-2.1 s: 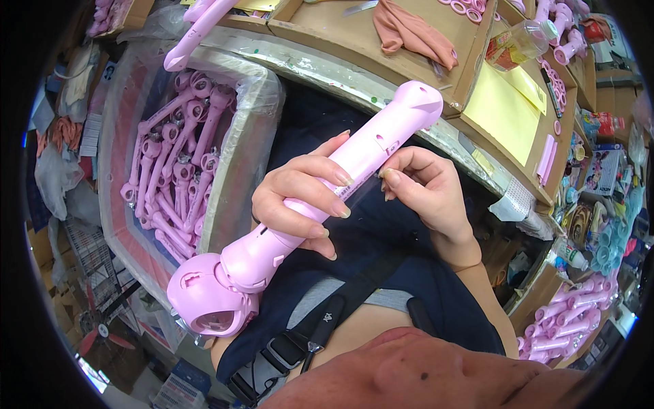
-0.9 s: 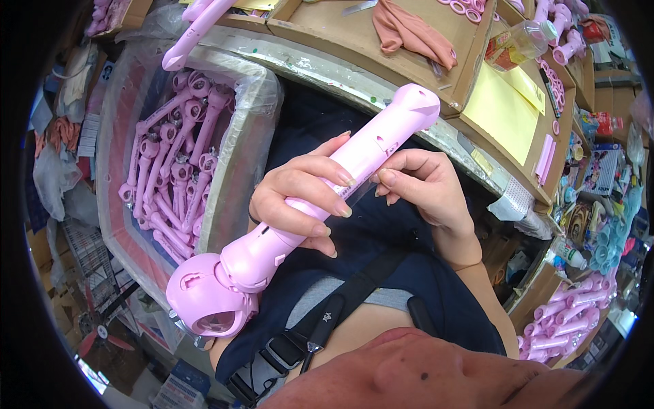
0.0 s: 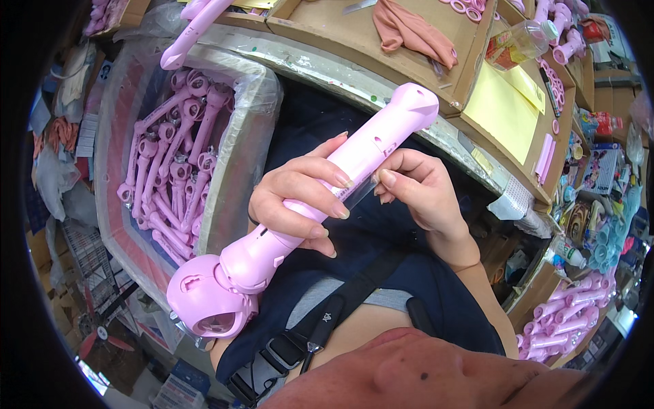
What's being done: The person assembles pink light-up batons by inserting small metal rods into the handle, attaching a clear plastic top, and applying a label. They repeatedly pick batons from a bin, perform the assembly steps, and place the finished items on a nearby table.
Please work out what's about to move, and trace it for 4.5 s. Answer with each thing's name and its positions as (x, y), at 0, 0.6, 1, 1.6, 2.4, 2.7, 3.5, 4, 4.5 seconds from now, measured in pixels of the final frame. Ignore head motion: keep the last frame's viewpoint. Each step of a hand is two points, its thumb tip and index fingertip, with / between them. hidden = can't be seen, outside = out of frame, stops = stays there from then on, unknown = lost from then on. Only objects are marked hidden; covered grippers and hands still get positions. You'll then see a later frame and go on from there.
pink baton with silver crown: (300, 213) (301, 212) (300, 212) (299, 213) (289, 192) (252, 155) (355, 47) (603, 60) (589, 61)
right hand: (383, 174)/(372, 173) (381, 175)/(368, 172) (377, 177)/(370, 175) (383, 181)/(377, 180) (351, 184)/(379, 101) (368, 191)/(379, 107) (389, 205)/(409, 132) (601, 72)/(587, 79) (590, 67)/(582, 80)

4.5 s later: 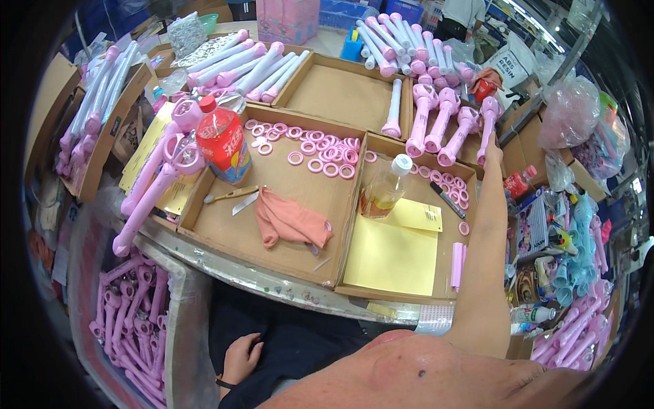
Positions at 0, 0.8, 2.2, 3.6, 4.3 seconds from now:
pink baton with silver crown: (459, 136) (467, 133) (464, 140) (362, 240) hidden
left hand: (260, 345)/(257, 336) (269, 345)/(266, 335) (270, 338)/(269, 327) (247, 326)/(255, 320) (148, 364)/(154, 365)
right hand: (490, 131)/(489, 148) (462, 156)/(462, 151) (475, 162)/(468, 160) (270, 323)/(267, 319) (173, 310)/(168, 306)

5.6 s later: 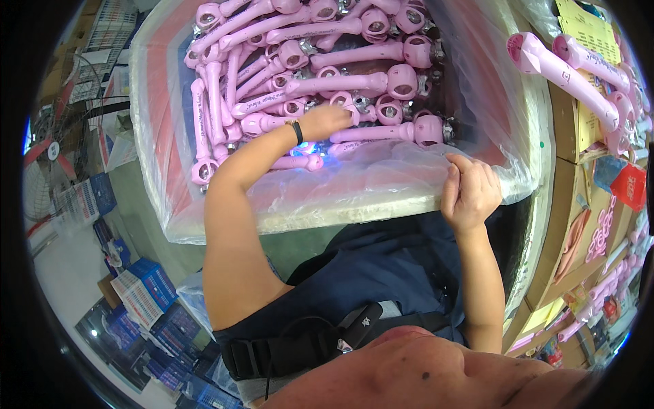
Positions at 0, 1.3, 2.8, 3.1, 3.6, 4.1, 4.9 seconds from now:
pink baton with silver crown: (301, 155) (324, 173) (519, 269) (506, 239) (502, 257) (555, 255) (564, 292)
salmon-colored cloth: (573, 243) (573, 243) (573, 238) (610, 307) (525, 259) (544, 292) (574, 307)
left hand: (337, 126)/(348, 120) (258, 213)/(240, 223) (533, 259)/(540, 248) (540, 222)/(539, 207) (518, 266)/(537, 213) (462, 294)/(479, 264) (499, 269)/(502, 279)
right hand: (453, 166)/(453, 156) (415, 192)/(446, 144) (573, 237)/(582, 233) (601, 303)/(597, 305) (527, 252)/(538, 235) (542, 285)/(542, 266) (580, 300)/(598, 267)

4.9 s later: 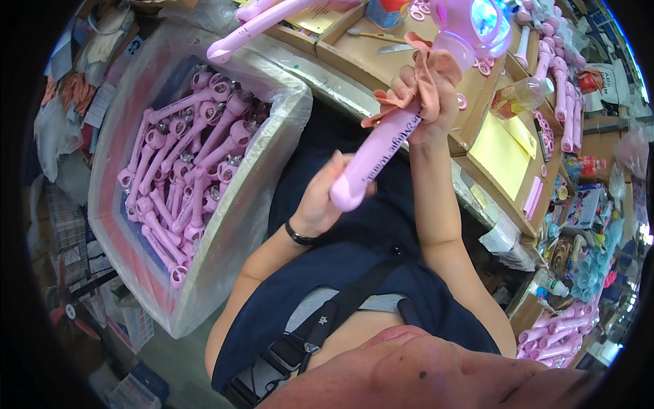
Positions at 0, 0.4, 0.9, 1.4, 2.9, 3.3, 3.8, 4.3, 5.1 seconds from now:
pink baton with silver crown: (419, 97) (379, 86) (258, 114) (275, 125) (346, 164) (349, 160) (347, 155) (362, 181) (324, 151)
salmon-colored cloth: (419, 84) (347, 157) (374, 172) (365, 202) (409, 126) (402, 126) (405, 107) (381, 85) (390, 154)
left hand: (335, 154)/(368, 161) (316, 145)/(336, 134) (249, 92)/(234, 69) (253, 99)/(259, 64) (369, 177)/(354, 137) (363, 184)/(350, 143) (363, 177)/(341, 133) (370, 224)/(377, 165) (296, 155)/(354, 143)
right hand: (432, 77)/(403, 44) (333, 160)/(335, 133) (356, 166)/(361, 143) (347, 172)/(347, 221) (383, 115)/(399, 79) (399, 89)/(389, 72) (420, 89)/(404, 83) (426, 81)/(382, 73) (419, 145)/(403, 139)

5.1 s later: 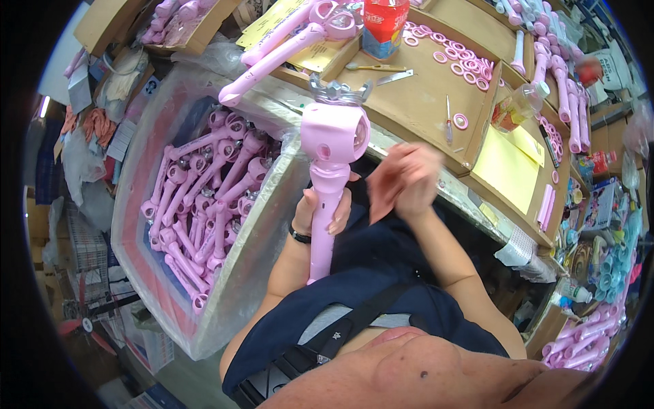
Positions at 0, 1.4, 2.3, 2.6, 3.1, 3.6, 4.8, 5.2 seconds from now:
pink baton with silver crown: (329, 184) (320, 170) (321, 175) (323, 175) (318, 176) (322, 178) (328, 184) (308, 165)
salmon-colored cloth: (390, 182) (416, 79) stops
small screwdriver: (449, 123) (375, 164) (384, 165) (385, 165) (375, 170) (385, 168) (385, 174) (418, 174)
left hand: (302, 189)/(358, 175) (296, 144)/(323, 137) (308, 154)/(304, 135) (306, 156)/(306, 141) (296, 147)/(312, 137) (319, 157)/(310, 142) (321, 164)/(313, 146) (282, 149)/(300, 125)
right hand: (416, 171)/(402, 167) (391, 180)/(394, 166) (393, 171)/(400, 166) (393, 170)/(401, 175) (384, 184)/(398, 179) (393, 171)/(398, 169) (391, 178)/(392, 178) (383, 202)/(399, 194)

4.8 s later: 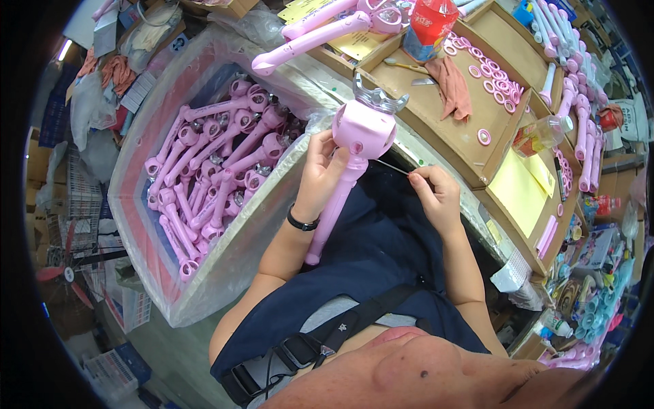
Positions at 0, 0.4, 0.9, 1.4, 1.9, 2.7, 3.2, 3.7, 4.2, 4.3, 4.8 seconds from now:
pink baton with silver crown: (350, 171) (336, 148) (364, 146) (361, 149) (369, 149) (361, 148) (373, 152) (338, 148) (344, 144) (346, 148) (351, 153)
small screwdriver: (406, 173) (438, 178) (399, 197) (401, 203) (403, 208) (401, 210) (422, 209) (407, 173) (400, 160) (408, 166) (407, 178)
left hand: (348, 150)/(342, 131) (313, 126)/(334, 107) (372, 148)/(371, 125) (345, 127)/(358, 106) (380, 164)/(377, 130) (330, 108)/(305, 88) (309, 126)/(308, 95) (289, 118)/(342, 102) (318, 132)/(344, 111) (332, 141)/(339, 106) (359, 169)/(338, 113)
right hand: (412, 177)/(413, 177) (400, 199)/(417, 194) (360, 215)/(386, 204) (362, 226)/(386, 213) (362, 225)/(387, 214) (381, 224)/(403, 216) (385, 238)/(406, 222) (407, 184)/(407, 176) (405, 176)/(410, 163) (410, 178)/(412, 167) (408, 183)/(404, 186)

